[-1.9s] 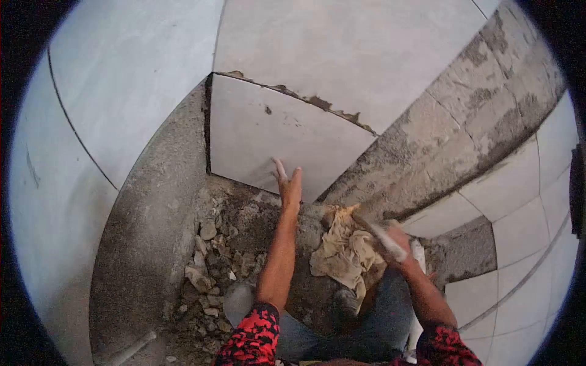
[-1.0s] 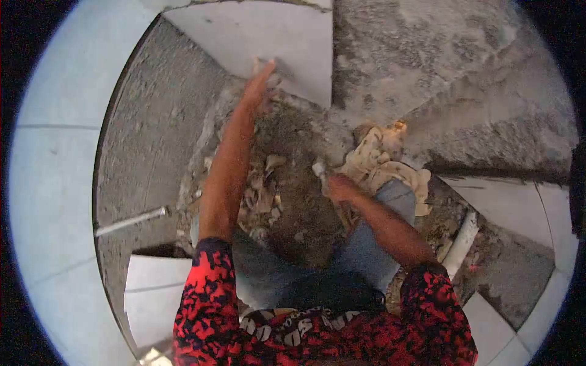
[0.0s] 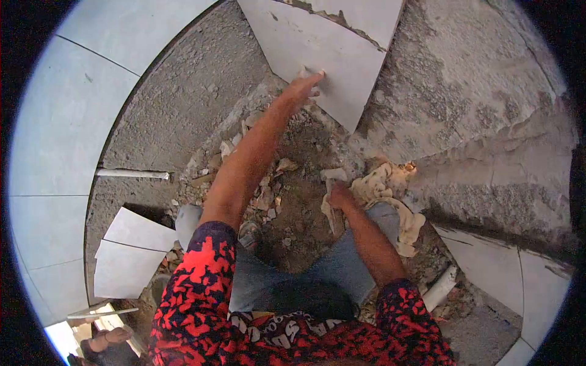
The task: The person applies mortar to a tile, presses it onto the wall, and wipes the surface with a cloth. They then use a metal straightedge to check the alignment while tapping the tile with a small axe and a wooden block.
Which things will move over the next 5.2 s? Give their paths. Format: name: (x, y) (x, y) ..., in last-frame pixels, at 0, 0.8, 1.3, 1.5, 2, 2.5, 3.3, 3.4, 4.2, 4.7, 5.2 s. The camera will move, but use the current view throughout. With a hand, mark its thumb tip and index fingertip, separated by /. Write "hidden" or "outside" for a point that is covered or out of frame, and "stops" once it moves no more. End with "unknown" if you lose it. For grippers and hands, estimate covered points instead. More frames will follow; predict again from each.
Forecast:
small axe with wooden handle: (334, 190) (333, 200) (333, 200) (333, 200) (333, 200) (333, 200) (333, 200) (333, 200) (333, 201) (411, 224) (379, 145)
left hand: (322, 74)/(314, 76) (206, 138)/(206, 121) (260, 302)/(261, 301) (290, 311)/(291, 311) (284, 322)/(283, 323) (274, 318)/(274, 317) (223, 315)/(219, 309) (196, 296)/(192, 291) (366, 80)/(359, 75) (382, 70)/(374, 68) (381, 69)/(374, 67)
right hand: (329, 198)/(337, 182) (372, 108)/(379, 100) (412, 79)/(418, 65) (405, 79)/(413, 63) (413, 88)/(422, 70) (410, 95)/(412, 84) (387, 114)/(389, 106) (358, 148)/(360, 138) (325, 191)/(343, 190) (372, 218)/(404, 204) (378, 168)/(404, 149)

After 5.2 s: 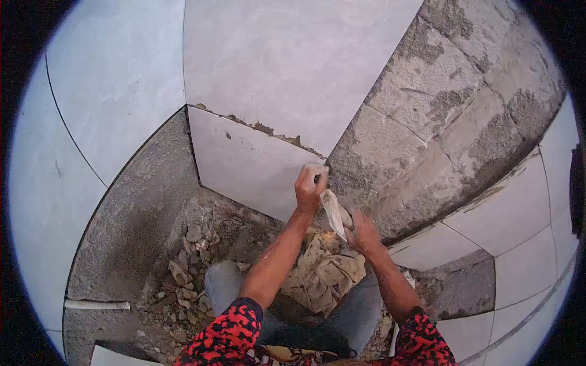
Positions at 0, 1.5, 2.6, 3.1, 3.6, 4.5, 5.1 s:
small axe with wooden handle: (337, 216) (329, 207) (329, 189) (328, 189) (340, 192) (370, 250) hidden
left hand: (325, 171)/(321, 171) (326, 167)/(320, 167) (320, 177)/(313, 174) (315, 178)/(310, 173) (310, 178)/(307, 171) (284, 226)/(275, 211) (293, 301)/(292, 292)
right hand: (340, 230)/(349, 212) (342, 213)/(347, 192) (354, 201)/(353, 185) (355, 199)/(355, 184) (356, 209)/(360, 190) (370, 265)/(380, 257) (339, 319)/(347, 317)

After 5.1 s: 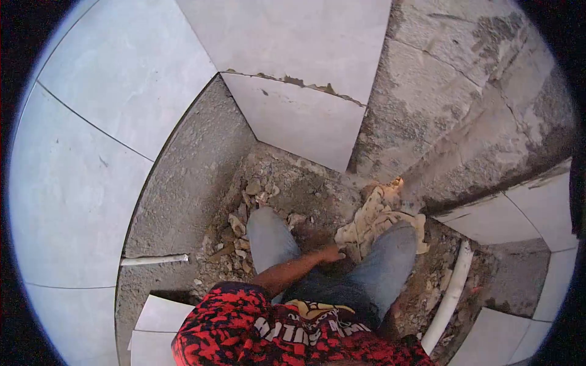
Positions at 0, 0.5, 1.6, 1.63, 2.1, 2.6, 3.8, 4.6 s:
beige cloth rag: (374, 224) (366, 225) (304, 188) (303, 185) (275, 166) (230, 119) (266, 154) (246, 124)
left hand: (344, 257)/(345, 246) (338, 251)/(335, 245) (315, 170)/(310, 153) (314, 167)/(310, 150) (274, 158)/(279, 155) (238, 110)/(231, 104) (250, 114)/(245, 107) (230, 81)/(228, 78)
right hand: (388, 282)/(396, 281) (386, 255)/(394, 252) (440, 73)/(443, 49) (457, 59)/(462, 33) (449, 29)/(452, 1) (446, 27)/outside (454, 30)/(460, 5) (453, 31)/(460, 6)

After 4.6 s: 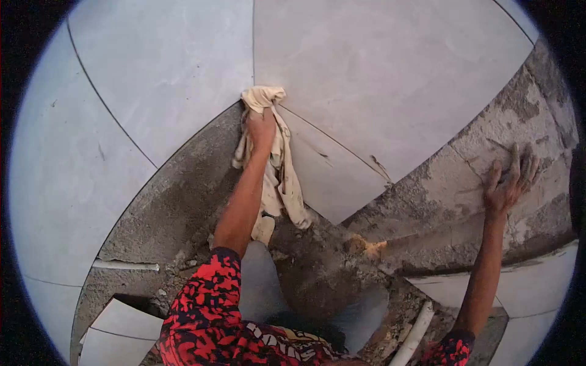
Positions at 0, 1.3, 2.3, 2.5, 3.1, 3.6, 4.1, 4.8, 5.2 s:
beige cloth rag: (270, 160) (358, 212) (329, 191) (353, 201) (316, 197) (289, 205) (330, 221) (324, 259) (305, 280)
left hand: (268, 107)/(264, 102) (370, 205)/(377, 187) (361, 191)/(357, 180) (380, 204)/(376, 189) (320, 172)/(313, 167) (302, 178)/(307, 179) (344, 202)/(344, 201) (327, 266)/(325, 268) (310, 298)/(312, 295)

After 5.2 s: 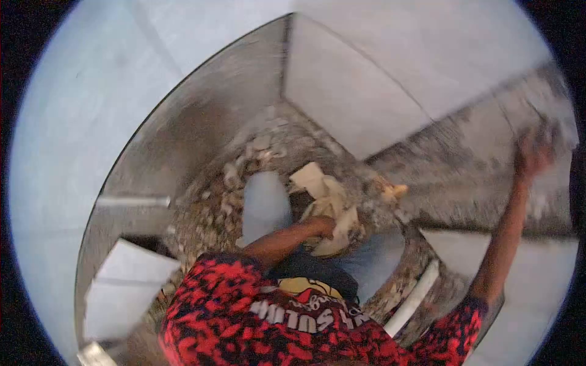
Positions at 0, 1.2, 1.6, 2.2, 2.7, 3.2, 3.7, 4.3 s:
beige cloth rag: (328, 212) (351, 207) stops
left hand: (328, 234)/(329, 231) (485, 104)/(498, 74) stops
right hand: (526, 125)/(539, 115) outside unknown

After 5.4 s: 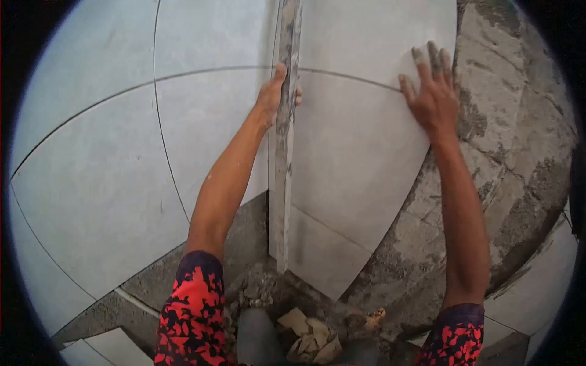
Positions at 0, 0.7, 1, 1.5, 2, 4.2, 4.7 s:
long metal straightedge: (286, 101) (287, 161) (284, 168) (287, 178) (296, 73) hidden hidden
left hand: (280, 64)/(298, 80) (295, 71)/(295, 76) (296, 82)/(284, 81) (301, 91)/(281, 84) (303, 100)/(283, 90) unknown

